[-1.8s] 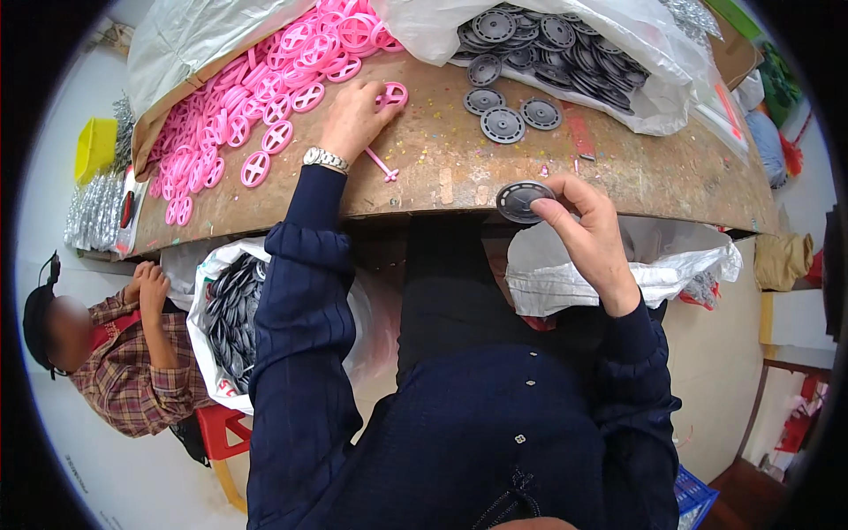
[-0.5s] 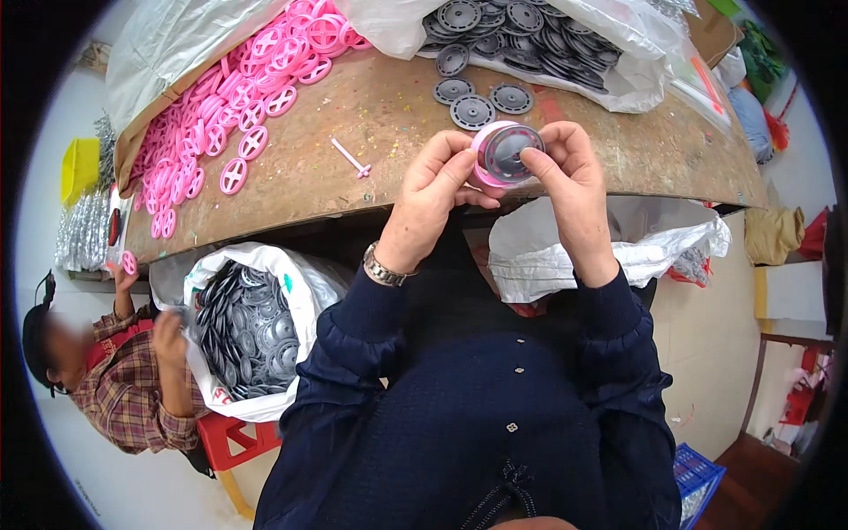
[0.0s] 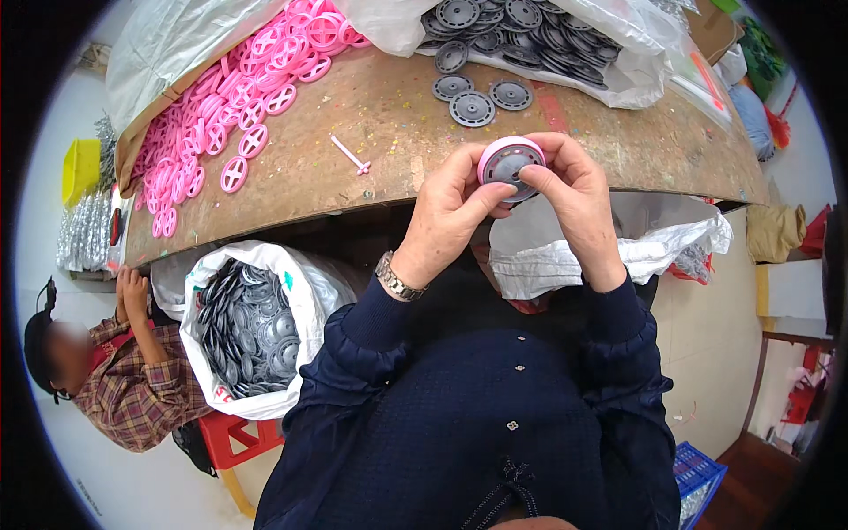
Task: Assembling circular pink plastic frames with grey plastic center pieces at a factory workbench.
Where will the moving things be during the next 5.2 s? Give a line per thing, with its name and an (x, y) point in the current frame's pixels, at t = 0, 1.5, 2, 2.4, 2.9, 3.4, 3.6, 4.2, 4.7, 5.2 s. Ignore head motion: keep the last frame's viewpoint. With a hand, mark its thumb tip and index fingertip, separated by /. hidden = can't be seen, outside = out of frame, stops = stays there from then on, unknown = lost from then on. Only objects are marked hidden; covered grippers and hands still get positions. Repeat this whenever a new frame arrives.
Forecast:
grey plastic disc: (511, 171) (539, 202) hidden hidden hidden hidden hidden hidden hidden hidden
pink plastic wheel frame: (509, 159) (540, 186) hidden hidden hidden hidden hidden hidden hidden hidden
grey plastic disc: (472, 109) (472, 109) (481, 107) (473, 110) (498, 133) (500, 151) (505, 138) (498, 142) (499, 158) (497, 165)
pink plastic wheel frame: (281, 99) (281, 99) (281, 99) (281, 99) (281, 99) (290, 98) (348, 90) (465, 144) (479, 148) (494, 156)
left hand: (498, 178)/(504, 157) (516, 183)/(511, 149) (495, 127)/(476, 96) (481, 121)/(470, 110) (388, 93)/(380, 84) (296, 104)/(290, 100) (343, 113)/(346, 100) (463, 169)/(461, 132) (478, 161)/(485, 145) (476, 164)/(489, 153)
right hand: (523, 169)/(520, 143) (555, 190)/(552, 187) (605, 233)/(605, 211) (543, 168)/(536, 130) (504, 142)/(510, 134) (514, 151)/(516, 151) (519, 137)/(516, 141) (516, 132)/(512, 134) (514, 147)/(519, 134) (514, 166)/(518, 144)

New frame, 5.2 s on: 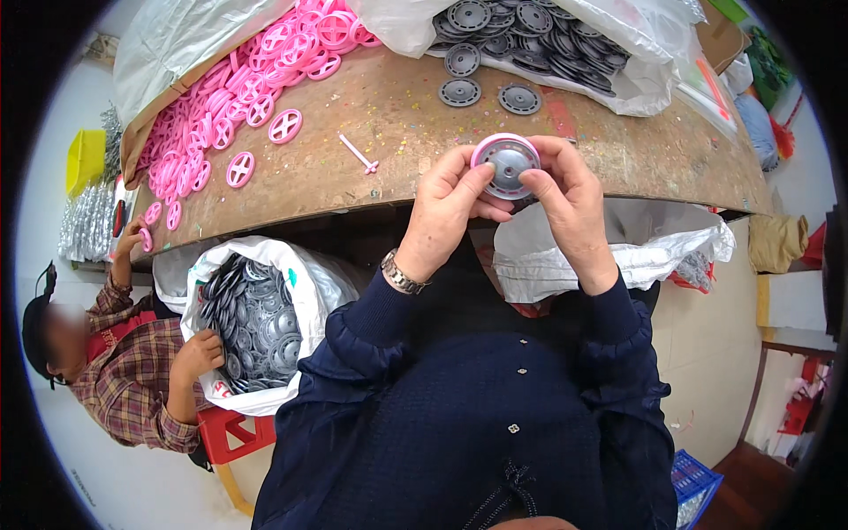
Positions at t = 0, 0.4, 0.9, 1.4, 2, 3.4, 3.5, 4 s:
grey plastic disc: (506, 168) (515, 177) (518, 181) (538, 200) hidden hidden hidden hidden
pink plastic wheel frame: (504, 159) (513, 163) (519, 167) (538, 186) hidden hidden hidden hidden
grey plastic disc: (518, 99) (518, 99) (518, 99) (518, 99) (518, 99) (507, 120) (504, 138) (508, 152)
pink plastic wheel frame: (285, 126) (285, 126) (285, 126) (285, 126) (288, 121) (466, 145) (475, 147) (491, 156)
left hand: (485, 167)/(498, 156) (499, 181)/(508, 162) (516, 196)/(512, 161) (526, 215)/(526, 167) (302, 118)/(276, 112) (476, 170)/(454, 106) (486, 174)/(472, 106) (490, 162)/(490, 138)
right hand: (523, 170)/(527, 148) (527, 171)/(525, 156) (526, 174)/(526, 167) (537, 203)/(538, 191) (600, 238)/(604, 223) (524, 106)/(526, 113) (519, 126)/(520, 133) (525, 141)/(531, 143)

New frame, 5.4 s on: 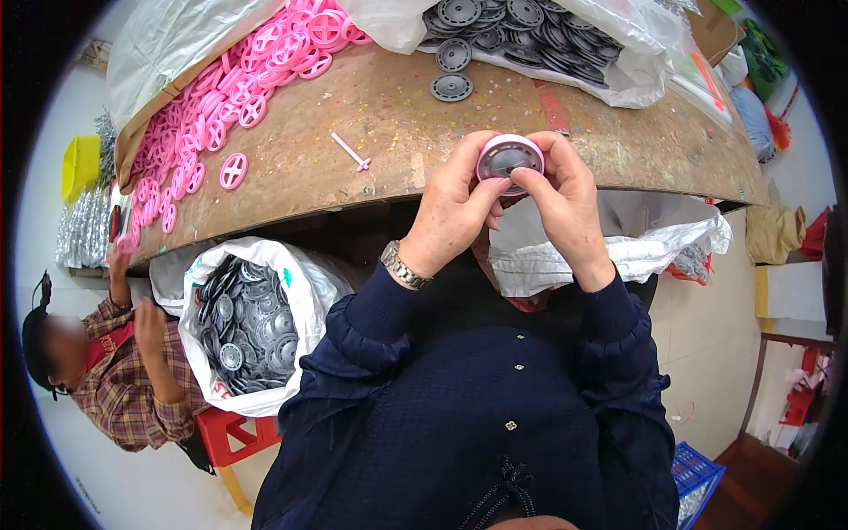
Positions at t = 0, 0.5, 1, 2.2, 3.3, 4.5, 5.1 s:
grey plastic disc: (510, 166) (603, 218) hidden hidden hidden hidden hidden
pink plastic wheel frame: (509, 155) (604, 207) hidden hidden hidden hidden hidden
grey plastic disc: (450, 87) (455, 87) (460, 86) (528, 150) (489, 172) (507, 173) (530, 187)
pink plastic wheel frame: (233, 171) (233, 171) (233, 171) (257, 150) (500, 174) (504, 161) (527, 172)
left hand: (505, 184)/(501, 141) (477, 107)/(452, 77) (464, 95)/(460, 74) (275, 143)/(249, 128) (499, 200)/(511, 102) (500, 191)/(497, 152) (514, 202)/(514, 148)
right hand: (516, 171)/(517, 149) (613, 220)/(612, 199) (573, 187)/(571, 173) (535, 152)/(534, 142) (506, 173)/(512, 138) (516, 169)/(514, 159) (532, 188)/(532, 172)

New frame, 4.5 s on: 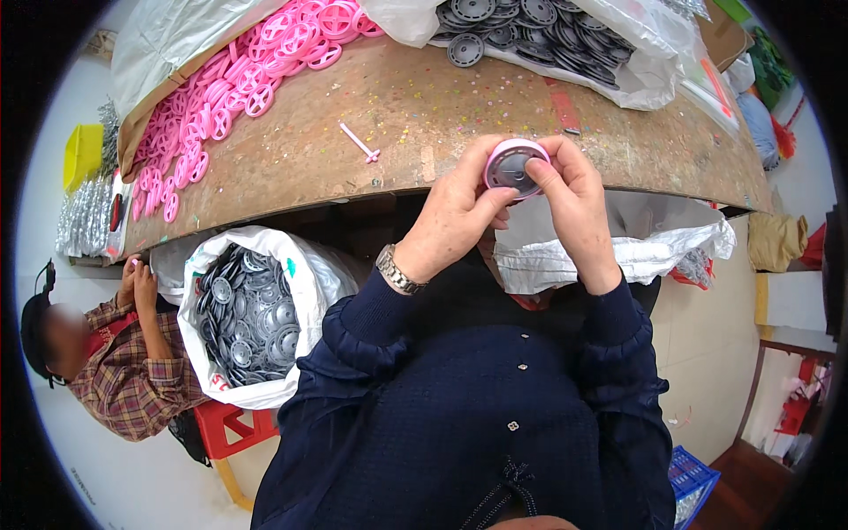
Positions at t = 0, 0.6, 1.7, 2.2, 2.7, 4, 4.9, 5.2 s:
grey plastic disc: (515, 170) (538, 185) hidden hidden hidden hidden hidden hidden
pink plastic wheel frame: (515, 156) (539, 168) hidden hidden hidden hidden hidden hidden
grey plastic disc: (465, 50) (465, 50) (459, 54) (515, 104) (506, 136) (507, 146) (506, 138) (519, 126)
pink plastic wheel frame: hidden hidden hidden hidden hidden hidden (351, 32) (291, 18)
left hand: (507, 187)/(506, 148) (521, 198)/(523, 144) (460, 66)/(458, 55) (470, 128)/(478, 111) (331, 9)/outside (354, 19)/(347, 18) (353, 38)/(350, 25) (291, 24)/(292, 15)
right hand: (524, 166)/(523, 156) (540, 185)/(541, 169) (558, 153)/(554, 145) (536, 106)/(528, 113) (530, 148)/(529, 148) (531, 162)/(528, 157) (526, 148)/(525, 147) (537, 136)/(535, 137)

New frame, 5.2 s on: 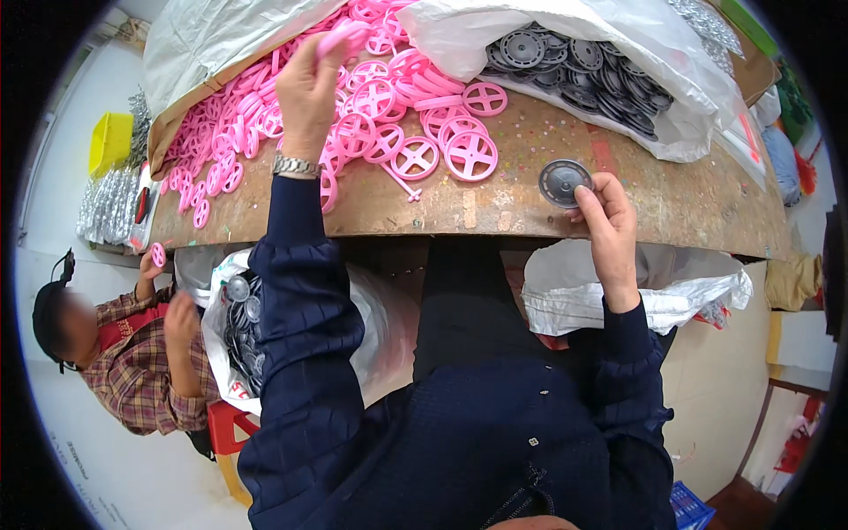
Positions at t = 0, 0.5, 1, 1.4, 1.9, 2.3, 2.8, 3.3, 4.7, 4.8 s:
grey plastic disc: (566, 183) (580, 192) (579, 196) (558, 217) (561, 234) (560, 246) (564, 240) (581, 250) hidden hidden
pink plastic wheel frame: (342, 38) (497, 191) (547, 202) (551, 216) (562, 216) (564, 230) (566, 225) (584, 234) hidden hidden
pink plastic wheel frame: (470, 155) (470, 155) (470, 155) (470, 155) (470, 155) (470, 155) (470, 155) (470, 155) (491, 176) (496, 174)
left hand: (342, 46)/(343, 35) (477, 197)/(498, 177) (534, 235)/(533, 178) (535, 223)/(541, 203) (542, 236)/(550, 218) (548, 238)/(550, 226) (553, 253)/(558, 212) (566, 263)/(573, 219) (483, 170)/(477, 163) (485, 168)/(482, 159)
right hand: (580, 189)/(577, 189) (600, 196)/(578, 178) (599, 200)/(593, 200) (575, 224)/(588, 209) (579, 234)/(575, 209) (575, 242)/(572, 231) (570, 240)/(569, 226) (586, 255)/(590, 232) (585, 97)/(590, 90) (596, 93)/(600, 87)

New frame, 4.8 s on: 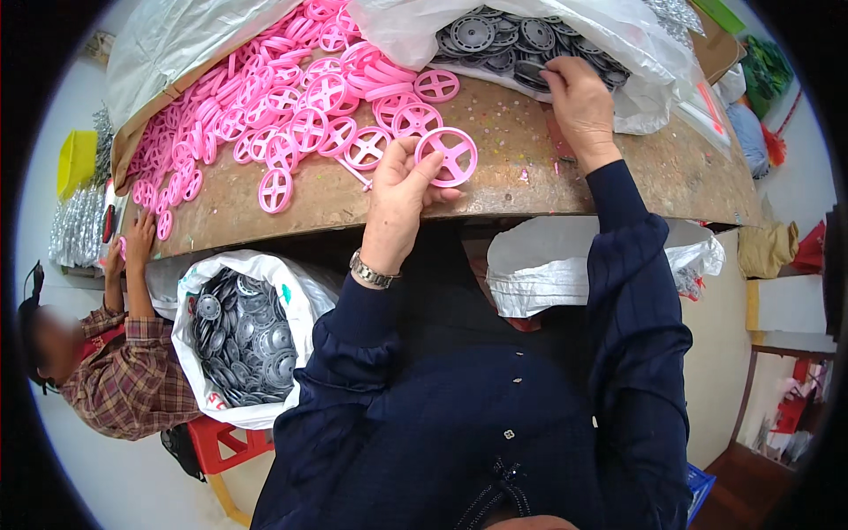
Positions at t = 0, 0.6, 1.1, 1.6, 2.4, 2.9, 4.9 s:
pink plastic wheel frame: (447, 156) (476, 165) (498, 172) (510, 188) (516, 184) (591, 234) hidden
grey plastic disc: (534, 74) (497, 164) (500, 190) (510, 209) (514, 201) (590, 245) hidden
pink plastic wheel frame: (274, 189) (274, 189) (274, 189) (274, 189) (274, 189) (274, 189) (470, 178)
left hand: (435, 151)/(432, 143) (475, 167)/(475, 154) (491, 189)/(493, 172) (500, 198)/(501, 183) (504, 215)/(503, 168) (322, 176)/(268, 147) (459, 174)/(466, 168)
right hand: (546, 71)/(550, 65) (520, 164)/(521, 155) (518, 187)/(513, 173) (522, 197)/(520, 190) (515, 204)/(519, 184) (597, 246)/(601, 229) (538, 78)/(542, 75)

